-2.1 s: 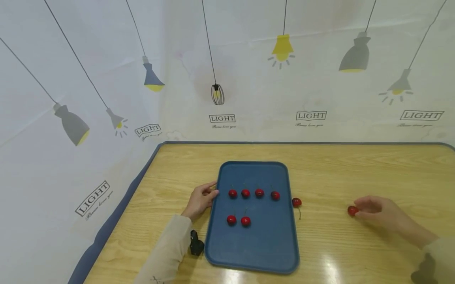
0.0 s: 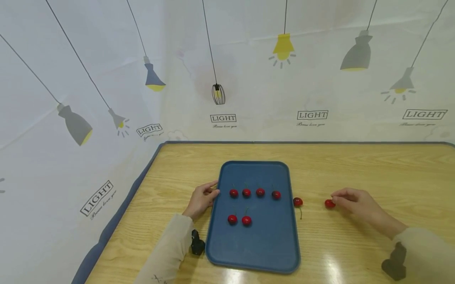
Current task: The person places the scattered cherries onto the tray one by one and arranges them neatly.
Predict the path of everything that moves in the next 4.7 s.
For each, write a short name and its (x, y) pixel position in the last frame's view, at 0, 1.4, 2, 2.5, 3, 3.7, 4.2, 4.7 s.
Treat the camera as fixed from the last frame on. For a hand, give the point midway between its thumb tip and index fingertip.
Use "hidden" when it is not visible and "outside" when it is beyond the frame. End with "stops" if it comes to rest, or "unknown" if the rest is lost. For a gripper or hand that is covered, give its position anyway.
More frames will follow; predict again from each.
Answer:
red cherry with stem: (330, 204) (286, 213) (265, 218) (260, 219) stops
right hand: (328, 194) (282, 198) (264, 201) stops

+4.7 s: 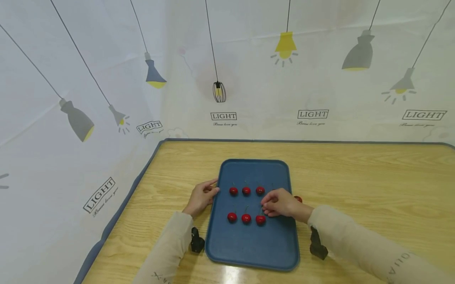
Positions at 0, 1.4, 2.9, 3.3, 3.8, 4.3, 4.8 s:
right hand: (262, 202) (261, 202) (293, 199) (292, 201) (294, 201) (298, 201) (298, 197)

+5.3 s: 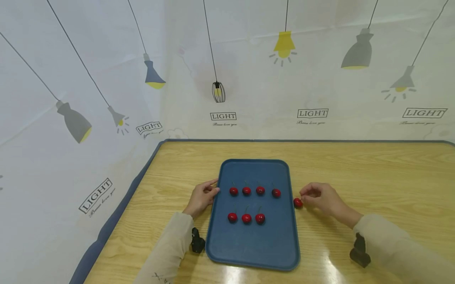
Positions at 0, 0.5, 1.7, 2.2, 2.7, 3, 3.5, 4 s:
red cherry with stem: (298, 203) (299, 202) (280, 214) (279, 217) (278, 218) (277, 219) (275, 220) hidden
right hand: (299, 194) (295, 191) (276, 196) (276, 198) stops

